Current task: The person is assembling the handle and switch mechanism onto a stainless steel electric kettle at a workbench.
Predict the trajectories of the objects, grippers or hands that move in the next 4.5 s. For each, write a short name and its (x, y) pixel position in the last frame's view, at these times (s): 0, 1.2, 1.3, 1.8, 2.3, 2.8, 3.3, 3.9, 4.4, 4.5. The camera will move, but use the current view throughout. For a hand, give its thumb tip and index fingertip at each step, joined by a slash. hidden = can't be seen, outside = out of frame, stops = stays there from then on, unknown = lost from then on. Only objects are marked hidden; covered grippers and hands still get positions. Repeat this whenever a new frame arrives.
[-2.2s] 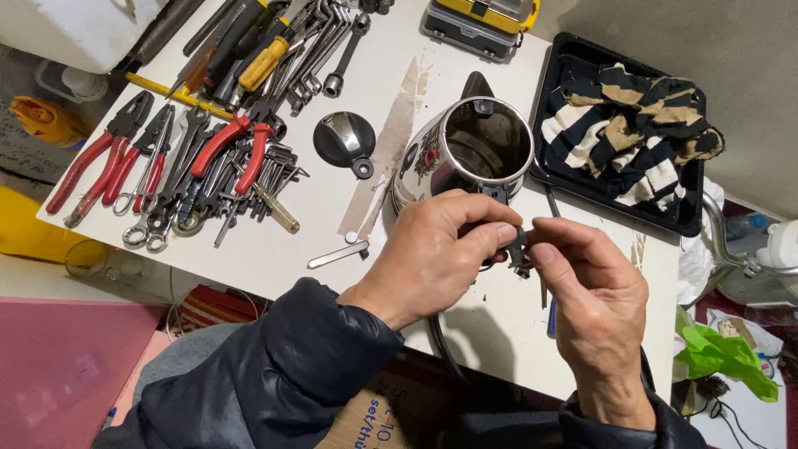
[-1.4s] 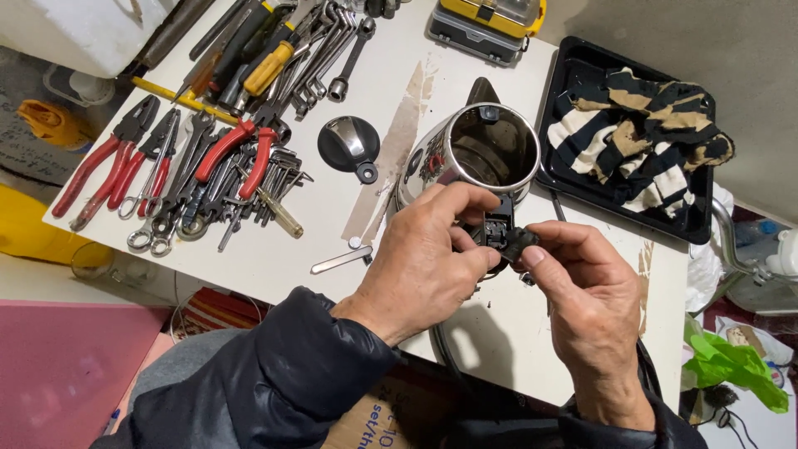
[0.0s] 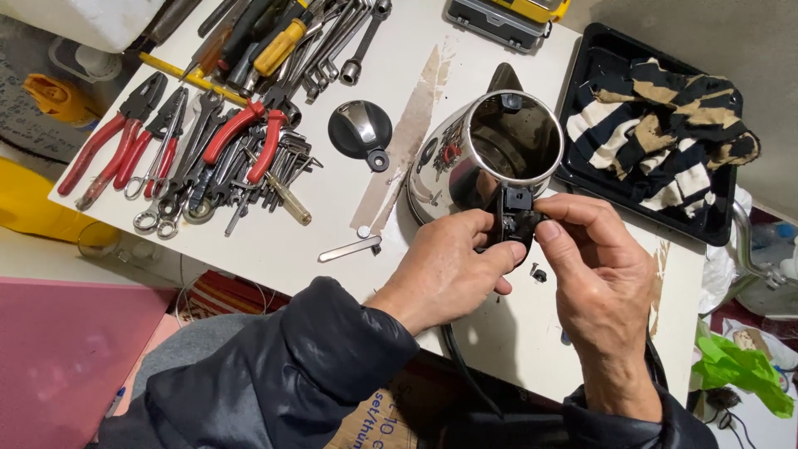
flat black plastic switch piece: (524, 224) (515, 218) (515, 219) (517, 219) (540, 227) (540, 234) stops
right hand: (544, 223)/(539, 208) (535, 219)/(529, 201) (534, 219)/(529, 201) (535, 219)/(531, 201) (559, 229)/(562, 216) (550, 248)/(557, 205) (546, 247)/(552, 210) (543, 253)/(557, 217) (540, 256)/(562, 224) (539, 257)/(563, 226)

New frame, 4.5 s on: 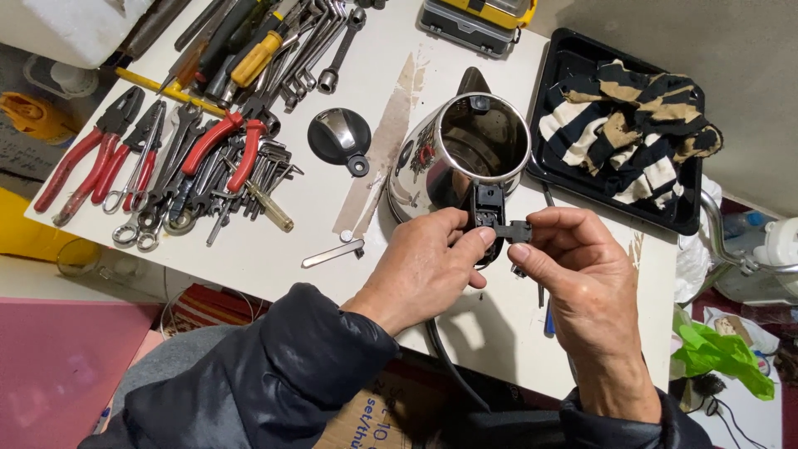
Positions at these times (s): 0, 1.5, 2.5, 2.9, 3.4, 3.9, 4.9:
flat black plastic switch piece: (514, 232) (516, 237) (495, 232) (496, 228) (494, 225) (502, 224) (497, 233)
left hand: (490, 229)/(487, 239) (489, 227)/(490, 242) (481, 217)/(467, 256) (484, 214)/(482, 249) (482, 211)/(473, 256) (485, 211)/(459, 254) (492, 218)/(477, 258)
right hand: (512, 252)/(534, 221) (511, 258)/(535, 231) (489, 250)/(512, 231) (502, 249)/(512, 219) (504, 243)/(511, 229) (520, 239)/(523, 230) (494, 245)/(501, 226)

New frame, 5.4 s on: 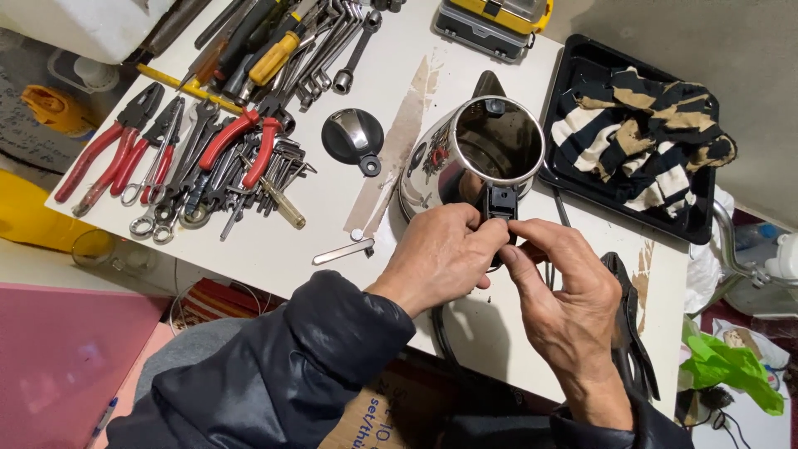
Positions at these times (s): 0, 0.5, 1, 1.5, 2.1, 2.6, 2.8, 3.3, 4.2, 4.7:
flat black plastic switch piece: (510, 233) (507, 232) (505, 232) (502, 231) (495, 229) (496, 224) (489, 226) (492, 226) (495, 227) (499, 227)
left hand: (498, 226)/(487, 254) (496, 226)/(478, 249) (493, 227)/(477, 249) (499, 224)/(482, 249) (495, 194)/(488, 248) (499, 199)/(488, 248) (497, 198)/(487, 243) (507, 195)/(485, 239) (517, 201)/(493, 236) (516, 189)/(460, 237)
right hand: (505, 246)/(510, 226) (500, 247)/(506, 220) (494, 253)/(506, 202) (494, 256)/(512, 199) (493, 253)/(506, 199) (524, 200)/(514, 205) (502, 199)/(505, 208) (513, 231)/(512, 207) (505, 260)/(520, 204) (541, 261)/(545, 230)

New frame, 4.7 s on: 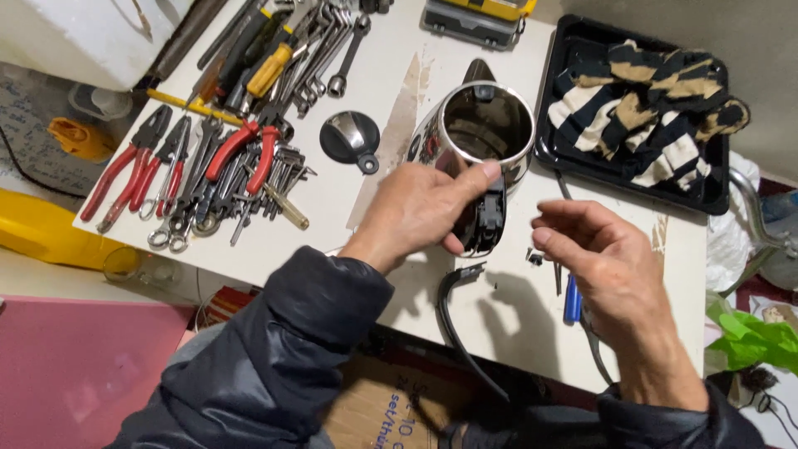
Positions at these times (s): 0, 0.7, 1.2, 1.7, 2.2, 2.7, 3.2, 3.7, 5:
curved black handle cover: (448, 327) (448, 327) (456, 334) (454, 333) (461, 336) (488, 362) (507, 357) (518, 355) (526, 365)
small black switch button: (535, 258) (535, 258) (535, 258) (538, 256) (542, 264) (552, 265) (547, 282) (533, 294) hidden
left hand: (498, 169)/(446, 219) (442, 237)/(418, 261) (456, 293)/(431, 281) (457, 292)/(439, 277) (453, 285)/(438, 277) (483, 311)/(479, 318) (498, 297)/(497, 305) (498, 292)/(501, 292) (504, 288)/(508, 290)
right hand: (536, 240)/(539, 209) (521, 306)/(525, 295) (545, 261)/(550, 250) (541, 265)/(545, 250) (540, 268)/(544, 258) (552, 272)/(553, 261) (551, 290)/(553, 272) (537, 304)/(537, 292) (509, 296)/(507, 301)

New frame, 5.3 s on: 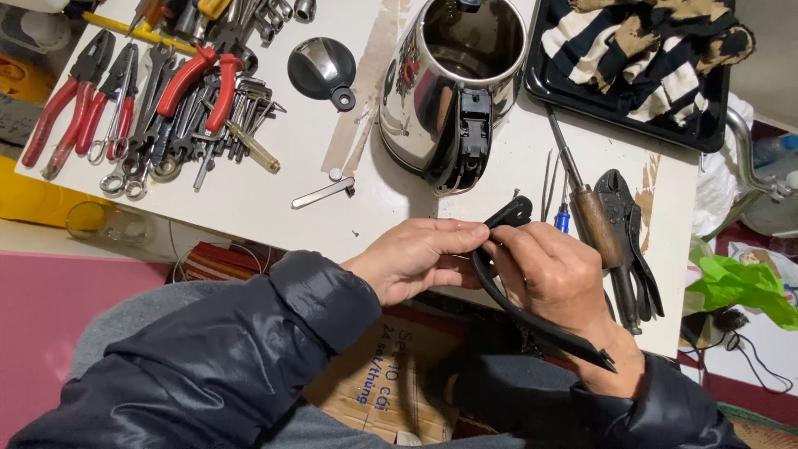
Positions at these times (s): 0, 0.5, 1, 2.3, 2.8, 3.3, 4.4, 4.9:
small black switch button: hidden hidden hidden (532, 227) (533, 227) (521, 224) (497, 237) (499, 235)
right hand: (496, 237)/(492, 240) (497, 240)/(495, 238) (491, 247)/(493, 240) (538, 233)/(543, 219) (533, 233)/(535, 227) (517, 240)/(526, 215) (503, 245)/(503, 232) (509, 243)/(507, 231)

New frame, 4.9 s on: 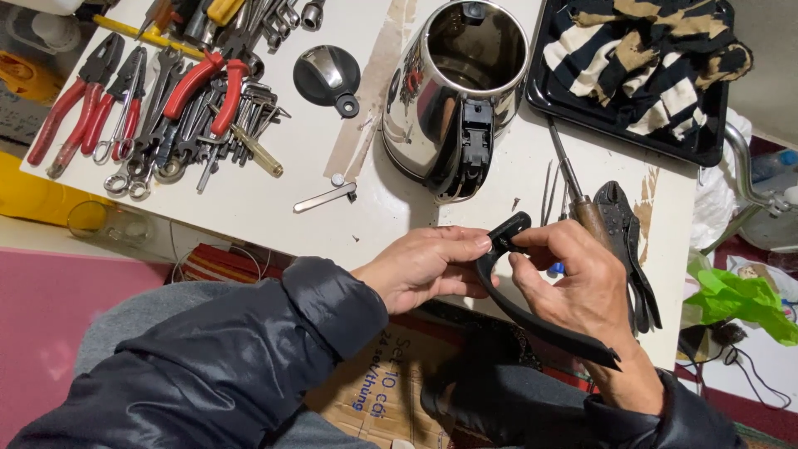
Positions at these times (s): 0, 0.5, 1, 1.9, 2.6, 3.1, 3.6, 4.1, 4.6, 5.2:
small black switch button: (504, 244) hidden hidden hidden (532, 233) hidden hidden hidden hidden hidden
right hand: (513, 252)/(511, 240) (533, 248)/(532, 239) (514, 277)/(509, 268) (520, 266)/(525, 248) (532, 242)/(541, 234) (499, 251)/(496, 254) (501, 247)/(498, 254) (497, 247)/(497, 247) (500, 247)/(504, 246) (499, 250)/(504, 256)

